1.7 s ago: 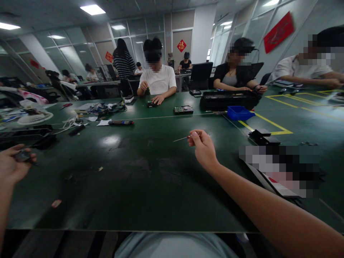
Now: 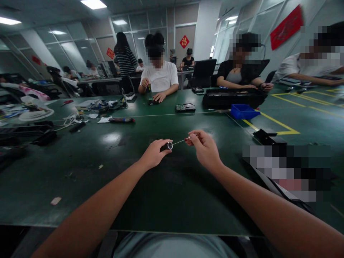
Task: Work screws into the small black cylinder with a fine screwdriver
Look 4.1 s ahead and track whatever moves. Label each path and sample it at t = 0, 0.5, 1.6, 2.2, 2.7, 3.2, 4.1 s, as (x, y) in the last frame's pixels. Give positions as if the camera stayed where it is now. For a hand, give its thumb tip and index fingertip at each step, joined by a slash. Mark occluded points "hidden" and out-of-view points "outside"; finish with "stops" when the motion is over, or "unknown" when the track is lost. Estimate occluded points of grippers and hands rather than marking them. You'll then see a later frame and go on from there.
right hand: (190, 134)/(188, 135) (188, 134)/(189, 140) (187, 140)/(182, 140) (194, 130)/(191, 136) (193, 131)/(190, 136) (192, 132)/(189, 136) (188, 136)/(185, 144)

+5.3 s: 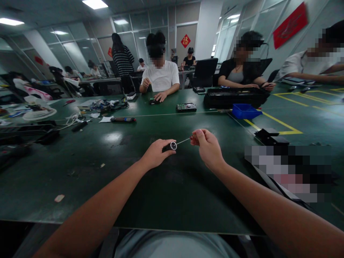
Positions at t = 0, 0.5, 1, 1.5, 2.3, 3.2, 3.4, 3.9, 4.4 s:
right hand: (197, 129)/(193, 134) (193, 130)/(191, 139) (189, 139)/(186, 140) (191, 137)/(186, 138) (196, 128)/(194, 136) (189, 135)/(190, 140) (189, 138)/(188, 142) (191, 136)/(187, 140) (195, 128)/(193, 136)

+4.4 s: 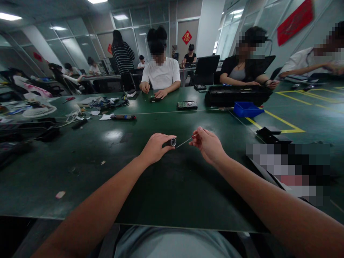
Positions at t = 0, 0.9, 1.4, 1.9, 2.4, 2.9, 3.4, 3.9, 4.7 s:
right hand: (196, 126)/(194, 133) (191, 133)/(188, 136) (192, 132)/(188, 136) (189, 135)/(187, 137) (191, 133)/(189, 135) (188, 133)/(189, 138) (191, 133)/(190, 134) (199, 127)/(196, 132) (189, 137)/(187, 137)

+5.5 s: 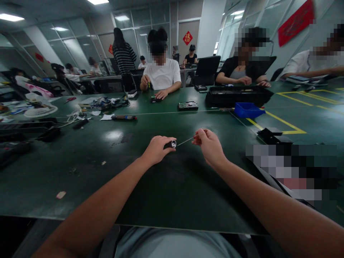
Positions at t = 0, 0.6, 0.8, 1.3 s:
small shiny round insert: (174, 144) (175, 146) (175, 147) (181, 154)

